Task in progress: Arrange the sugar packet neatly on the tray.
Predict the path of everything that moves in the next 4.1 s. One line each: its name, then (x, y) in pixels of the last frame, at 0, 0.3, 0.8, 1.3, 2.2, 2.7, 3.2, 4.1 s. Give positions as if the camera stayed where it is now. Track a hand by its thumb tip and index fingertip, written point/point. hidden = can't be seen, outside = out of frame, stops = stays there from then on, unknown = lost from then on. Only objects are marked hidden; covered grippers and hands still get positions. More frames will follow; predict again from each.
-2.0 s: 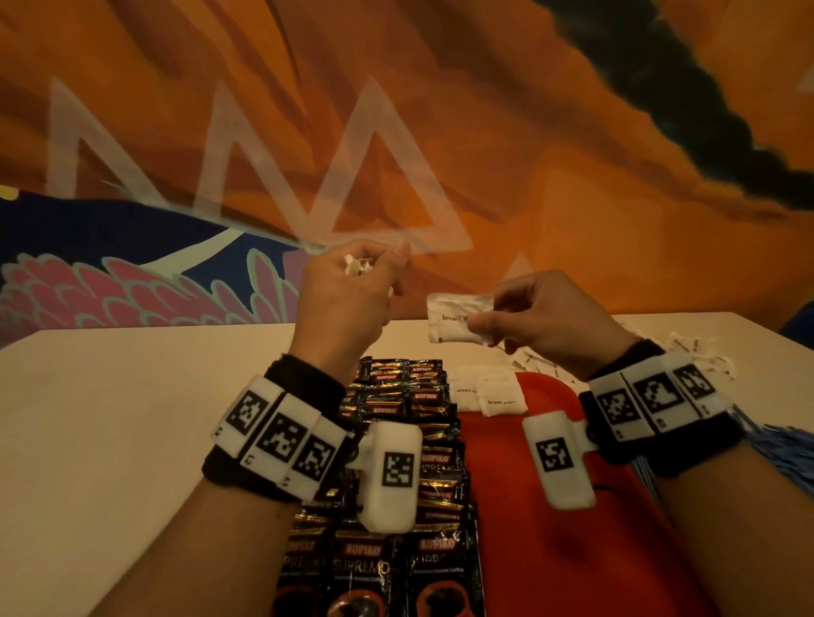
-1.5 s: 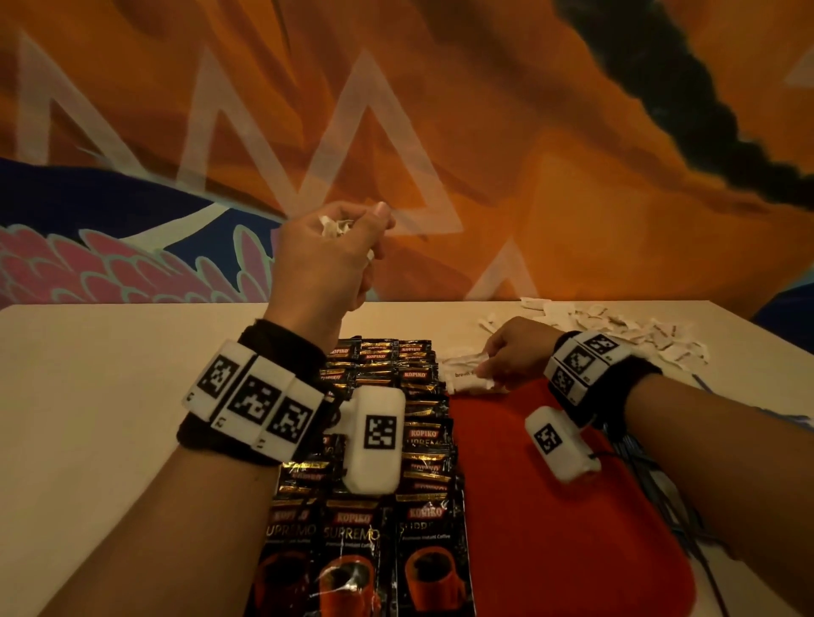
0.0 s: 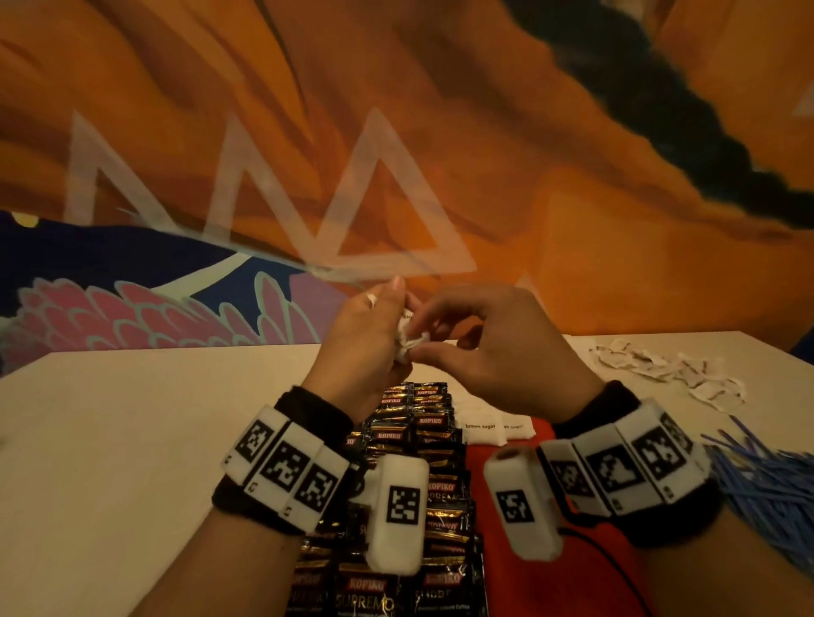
white brown-sugar packet: (410, 338) (416, 333) (452, 328) (443, 311) (449, 329) (448, 319) (509, 423) (517, 436)
bunch of white sugar packets: (387, 313) (369, 311) (360, 302) (379, 309) (389, 316) (383, 313) (382, 322) (384, 327)
left hand: (399, 276)/(423, 310) (390, 301)/(405, 311) (401, 289)/(378, 313) (431, 308)/(424, 301) (421, 293)/(430, 304) (408, 278)/(422, 305) (377, 263)/(396, 300) (380, 260)/(399, 299)
right hand: (406, 354)/(408, 337) (429, 321)/(431, 320) (447, 308)/(457, 289) (455, 290)/(461, 286) (458, 297)/(447, 313) (449, 320)/(447, 330) (517, 410)/(535, 419) (509, 442)/(492, 425)

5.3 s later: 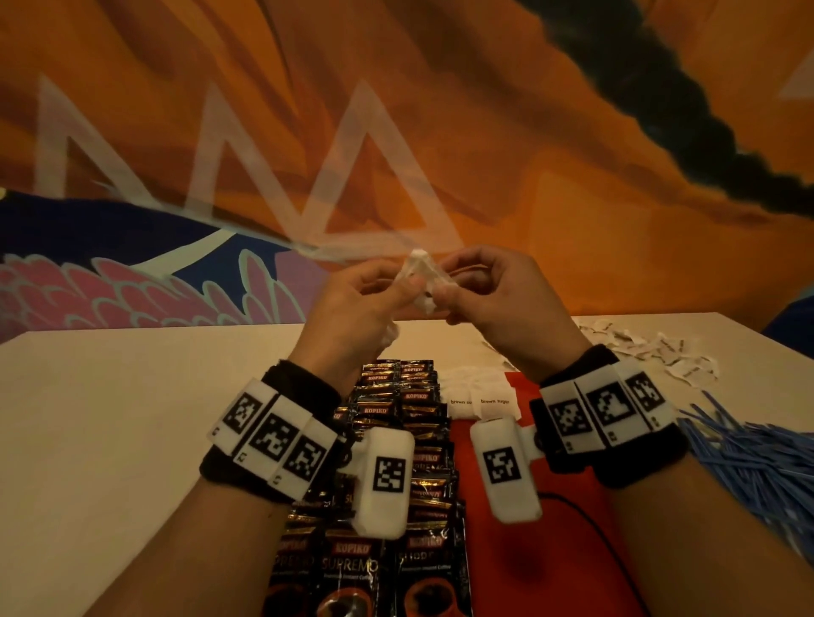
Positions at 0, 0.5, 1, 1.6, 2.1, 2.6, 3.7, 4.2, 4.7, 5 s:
white brown-sugar packet: (421, 279) (421, 267) (435, 289) (474, 375) (468, 410) stops
white brown-sugar packet: hidden hidden hidden hidden hidden hidden (400, 303) (440, 274) (449, 272) (444, 286)
bunch of white sugar packets: (388, 331) (387, 320) (394, 314) (383, 310) (386, 310) (384, 309) (390, 318) hidden hidden hidden
left hand: (415, 276)/(423, 280) (412, 267)/(416, 267) (402, 253)/(414, 264) (386, 249)/(389, 262) (391, 249)/(393, 261) (386, 250)/(391, 262) (370, 231)/(407, 269) (437, 282)/(427, 278) (427, 279)/(429, 265) (413, 269)/(418, 264)
right hand: (433, 289)/(437, 274) (445, 257)/(444, 259) (433, 285)/(439, 280) (482, 367)/(491, 363) (465, 399)/(487, 397) (466, 410)/(462, 401) (394, 312)/(397, 313) (447, 277)/(458, 266) (452, 276)/(468, 261) (450, 266)/(442, 272)

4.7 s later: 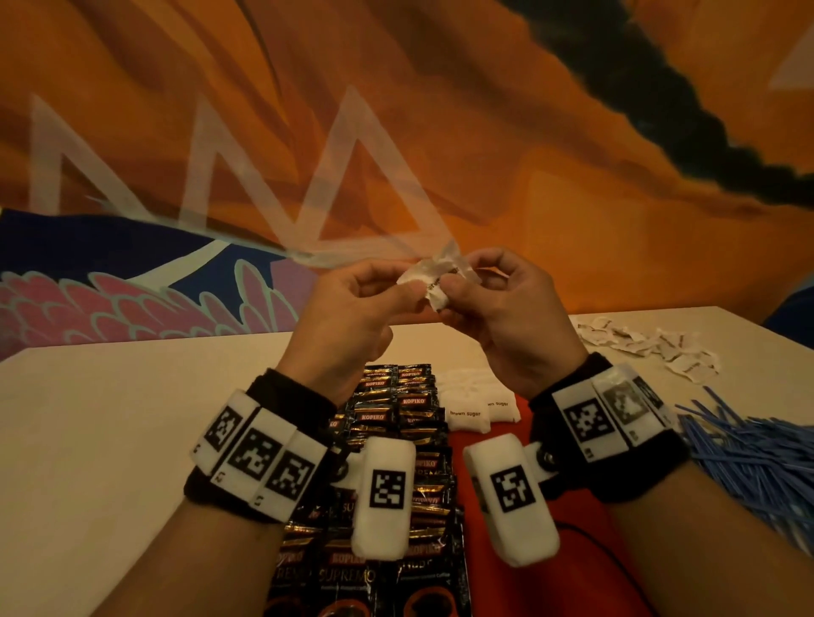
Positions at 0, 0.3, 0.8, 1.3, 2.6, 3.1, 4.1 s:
white brown-sugar packet: (436, 276) (432, 290) (442, 287) (453, 288) (506, 419) stops
white brown-sugar packet: hidden hidden hidden hidden hidden (374, 320) (419, 264)
left hand: (417, 284)/(418, 269) (403, 274)/(408, 268) (415, 281)/(436, 266) (440, 290)/(451, 267) (400, 269)/(407, 253) (351, 224)/(405, 260) (417, 273)/(420, 276)
right hand: (442, 280)/(457, 264) (439, 269)/(432, 275) (453, 262)/(450, 263) (451, 284)/(455, 279) (500, 412)/(504, 385) (452, 372)/(450, 350) (434, 264)/(443, 266)

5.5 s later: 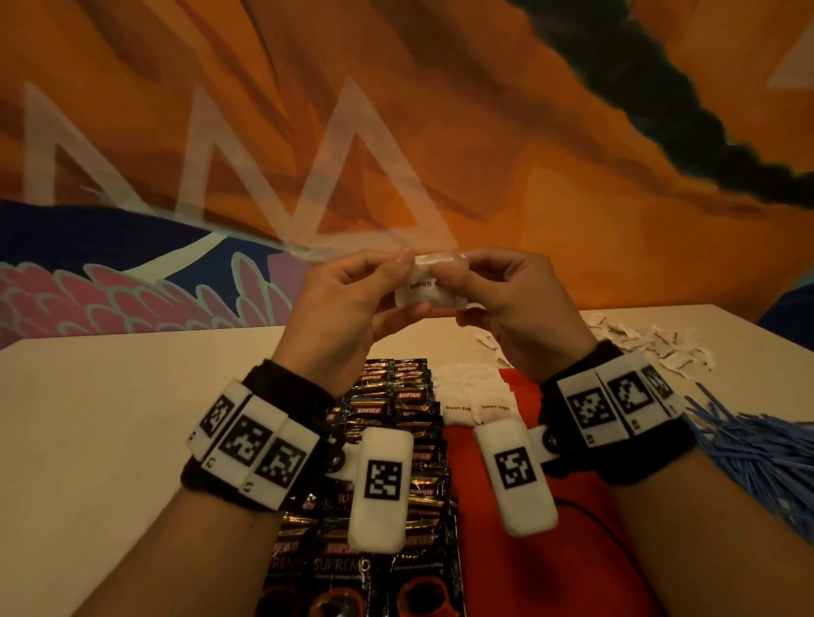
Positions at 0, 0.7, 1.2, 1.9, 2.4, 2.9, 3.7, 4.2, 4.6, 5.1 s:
white brown-sugar packet: (430, 282) (470, 379) (466, 416) stops
left hand: (407, 256)/(420, 265) (371, 231)/(379, 242) (362, 225)/(376, 229) (377, 234)/(388, 238) unknown
right hand: (438, 266)/(437, 270) (479, 380)/(489, 381) (469, 411)/(487, 416) (462, 431)/(449, 406) unknown

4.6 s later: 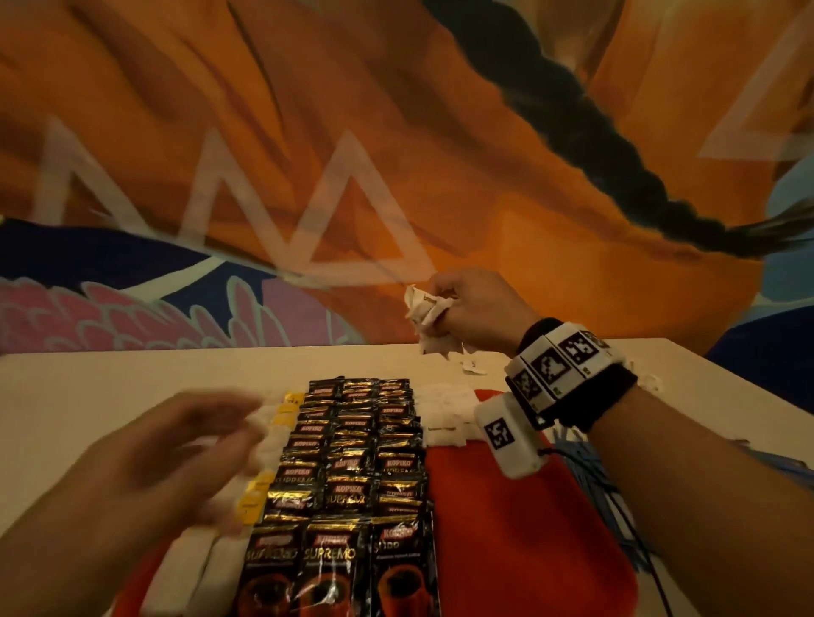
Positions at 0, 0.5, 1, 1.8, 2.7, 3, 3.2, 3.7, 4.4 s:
white brown-sugar packet: hidden hidden hidden (428, 288) (418, 269) (419, 284) (426, 294) (473, 418) (475, 435)
bunch of white sugar packets: hidden (371, 320) (413, 295) (357, 309) (372, 308) (368, 305) (367, 301) (350, 288) (346, 291)

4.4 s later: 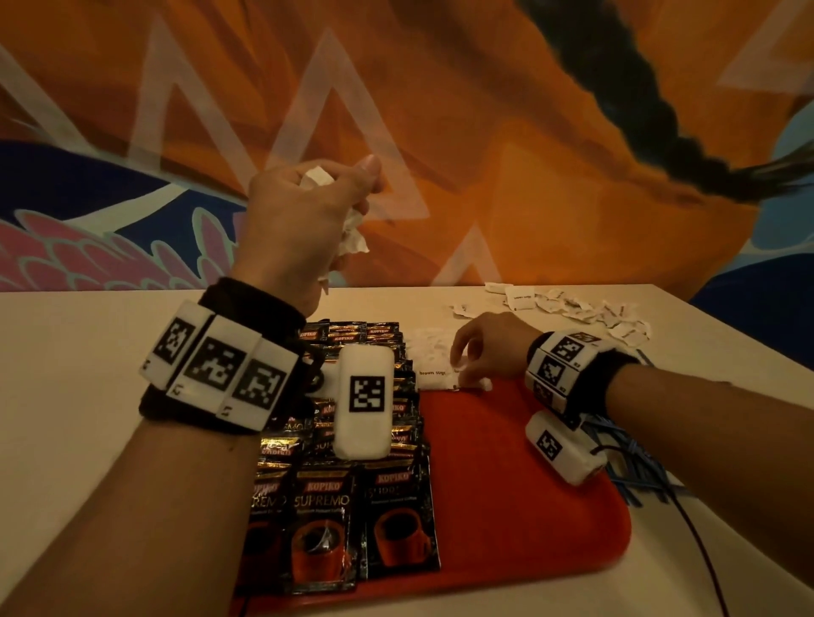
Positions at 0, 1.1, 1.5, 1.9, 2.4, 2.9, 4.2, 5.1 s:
white brown-sugar packet: hidden (387, 213) (419, 202) (425, 179) (432, 198) (437, 203) (436, 382) (436, 376)
bunch of white sugar packets: (337, 214) (373, 261) (375, 233) (387, 253) (369, 259) (370, 254) (333, 234) (352, 240)
left hand: (373, 149)/(380, 188) (375, 148)/(404, 220) (423, 182)/(415, 218) (441, 211)/(427, 221) (407, 205)/(413, 210) (415, 195)/(410, 210) (344, 140)/(356, 159) (333, 138)/(388, 205)
right hand: (457, 381)/(453, 365) (379, 235)/(381, 219) (424, 214)/(424, 202) (435, 204)/(435, 210) (449, 208)/(444, 199) (431, 226)/(437, 209) (436, 376)/(449, 368) (400, 298)/(410, 286)

